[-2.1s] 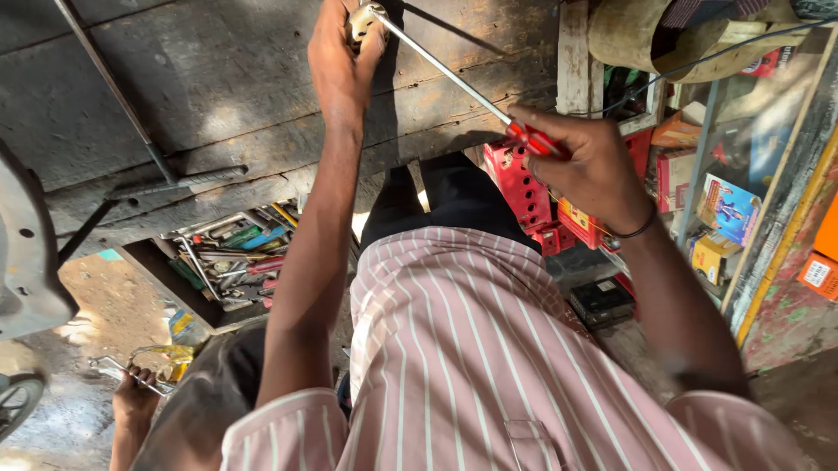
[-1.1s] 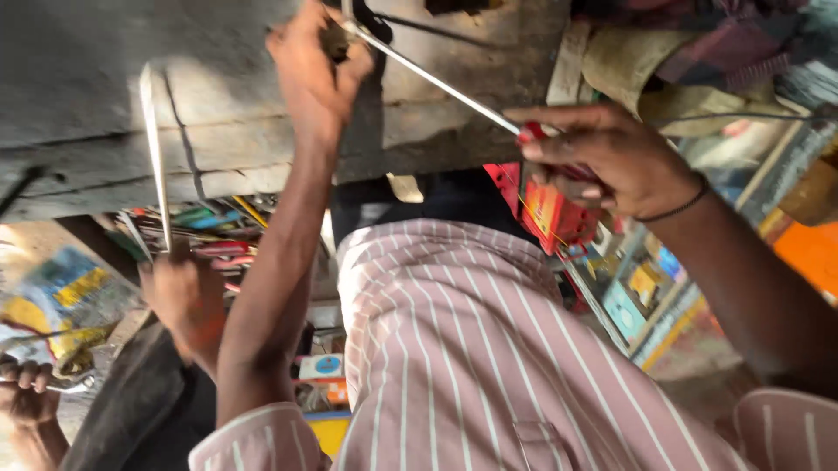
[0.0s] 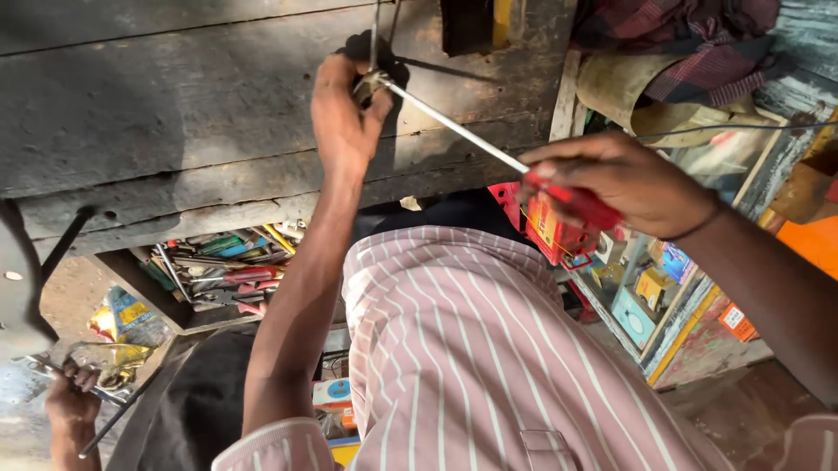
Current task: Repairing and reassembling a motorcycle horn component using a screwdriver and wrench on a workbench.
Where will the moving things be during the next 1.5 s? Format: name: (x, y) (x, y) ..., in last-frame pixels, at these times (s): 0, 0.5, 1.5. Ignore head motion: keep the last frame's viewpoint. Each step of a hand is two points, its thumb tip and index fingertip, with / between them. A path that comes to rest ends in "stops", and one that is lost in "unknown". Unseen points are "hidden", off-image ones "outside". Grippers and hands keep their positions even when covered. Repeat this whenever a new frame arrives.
round metal motorcycle horn: (367, 88) (334, 94) (310, 108)
red-handled screwdriver: (504, 157) (452, 154) (433, 136)
small steel wrench: (375, 35) (344, 37) (307, 53)
left hand: (378, 93)/(362, 81) (353, 96)/(324, 89) (324, 112)/(305, 102)
right hand: (545, 172)/(522, 168) (451, 162)/(454, 155) (418, 147)/(418, 132)

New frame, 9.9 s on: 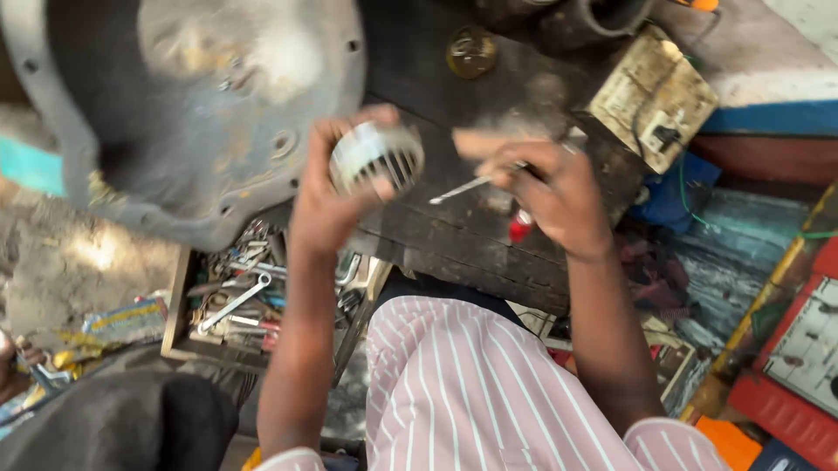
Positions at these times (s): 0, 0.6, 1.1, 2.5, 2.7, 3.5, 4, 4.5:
round metal motorcycle horn: (376, 161) (593, 267) (607, 257) (488, 162) (487, 161) (486, 159) (490, 162) (499, 166)
red-handled screwdriver: (540, 190) (739, 339) (718, 279) (561, 230) stops
small steel wrench: (469, 186) (647, 296) (649, 241) (510, 136) (510, 137) (510, 139) (512, 145) (520, 151)
left hand: (394, 181)/(366, 132) (573, 295)/(599, 275) (624, 268)/(619, 246) (494, 162)/(488, 154) (493, 162)/(488, 153) (493, 167)/(489, 154) (490, 167)/(488, 155) (500, 170)/(501, 157)
right hand: (496, 174)/(486, 172) (678, 301)/(689, 295) (683, 234)/(671, 234) (588, 276)/(577, 251) (594, 276)/(582, 251) (599, 261)/(587, 239) (592, 257)/(581, 232) (584, 246)/(578, 235)

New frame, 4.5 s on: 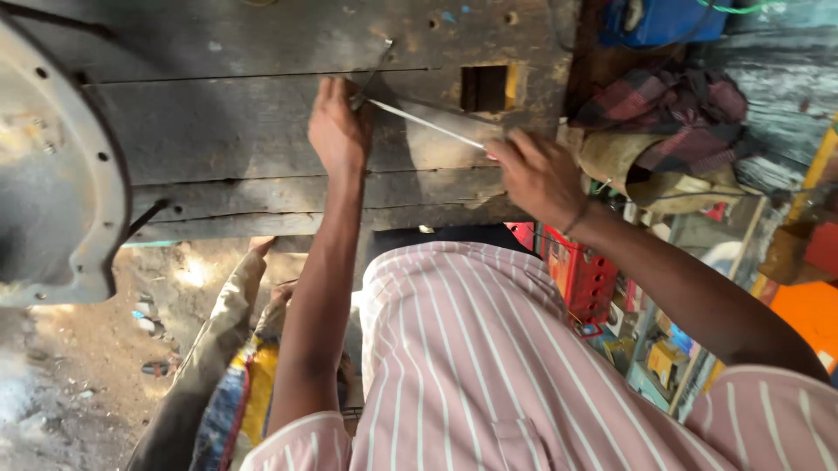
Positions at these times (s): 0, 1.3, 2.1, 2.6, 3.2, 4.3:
round metal motorcycle horn: (356, 101) (362, 99) (227, 155) outside outside outside
red-handled screwdriver: (465, 141) (449, 130) (347, 94) outside outside outside
small steel wrench: (377, 65) (381, 62) (223, 77) outside hidden hidden
left hand: (364, 102)/(353, 87) (368, 106)/(356, 89) (249, 142)/(227, 146) outside outside (12, 222)/outside
right hand: (499, 158)/(487, 146) (441, 148)/(444, 128) (272, 81)/(263, 63) outside outside outside

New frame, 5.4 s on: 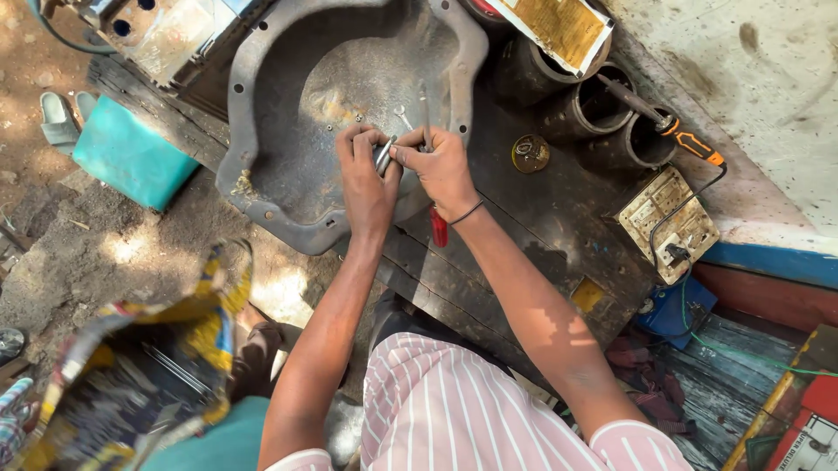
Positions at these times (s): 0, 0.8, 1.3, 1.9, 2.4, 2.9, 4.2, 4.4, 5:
round metal motorcycle horn: (384, 156) (358, 141) (362, 141) (453, 191) (471, 228) (439, 222) (348, 145) stops
red-handled screwdriver: (432, 177) (435, 148) (495, 182) (533, 200) (541, 251) (549, 273) (431, 193) (429, 190) (438, 192)
small steel wrench: (409, 124) (414, 104) (468, 136) (496, 153) (512, 200) (519, 219) (404, 140) (388, 129) (397, 128)
left hand: (395, 151)/(380, 138) (372, 135)/(351, 128) (358, 136)/(344, 113) (441, 197)/(424, 146) (473, 255)/(453, 212) (432, 241)/(451, 217) (353, 153)/(349, 134) stops
right hand: (395, 149)/(397, 148) (395, 133)/(402, 130) (462, 157)/(452, 138) (492, 177)/(486, 177) (498, 240)/(497, 212) (517, 254)/(511, 222) (396, 168)/(395, 152) (396, 169)/(393, 145) (402, 170)/(397, 143)

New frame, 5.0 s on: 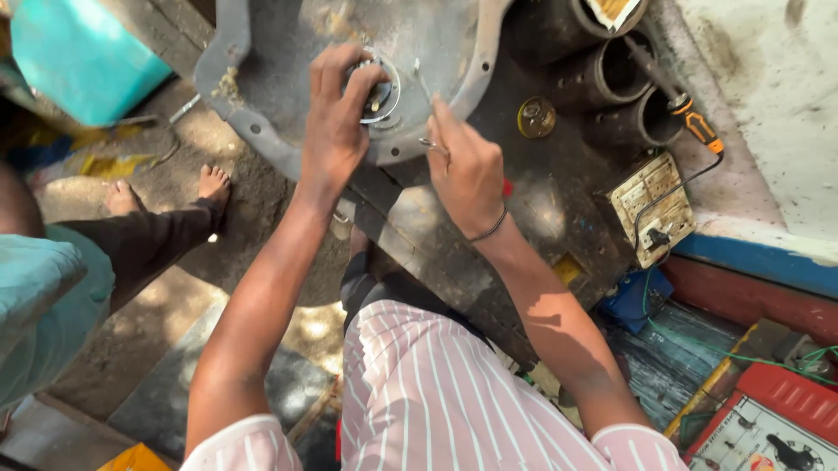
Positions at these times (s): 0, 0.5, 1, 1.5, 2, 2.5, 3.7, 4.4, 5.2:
round metal motorcycle horn: (372, 86) (345, 82) (310, 52) (280, 13) outside (299, 13) (296, 36) (291, 45) (290, 47)
red-handled screwdriver: (465, 164) (511, 193) (510, 228) (497, 206) (405, 223) (372, 103) (513, 103) (477, 105) (428, 96)
small steel wrench: (423, 82) (504, 131) (480, 123) stops
left hand: (368, 104)/(380, 78) (368, 97)/(340, 52) (282, 22)/(288, 23) outside outside (314, 20)/outside (304, 53)/outside (308, 74)/(296, 9) (293, 73)/(289, 2)
right hand: (428, 133)/(429, 101) (507, 136)/(501, 142) (506, 177)/(529, 174) (545, 238)/(497, 213) (411, 245)/(406, 221) (389, 177)/(392, 113) (421, 86)/(429, 76) (374, 24)/(376, 25) (362, 36)/(364, 35)

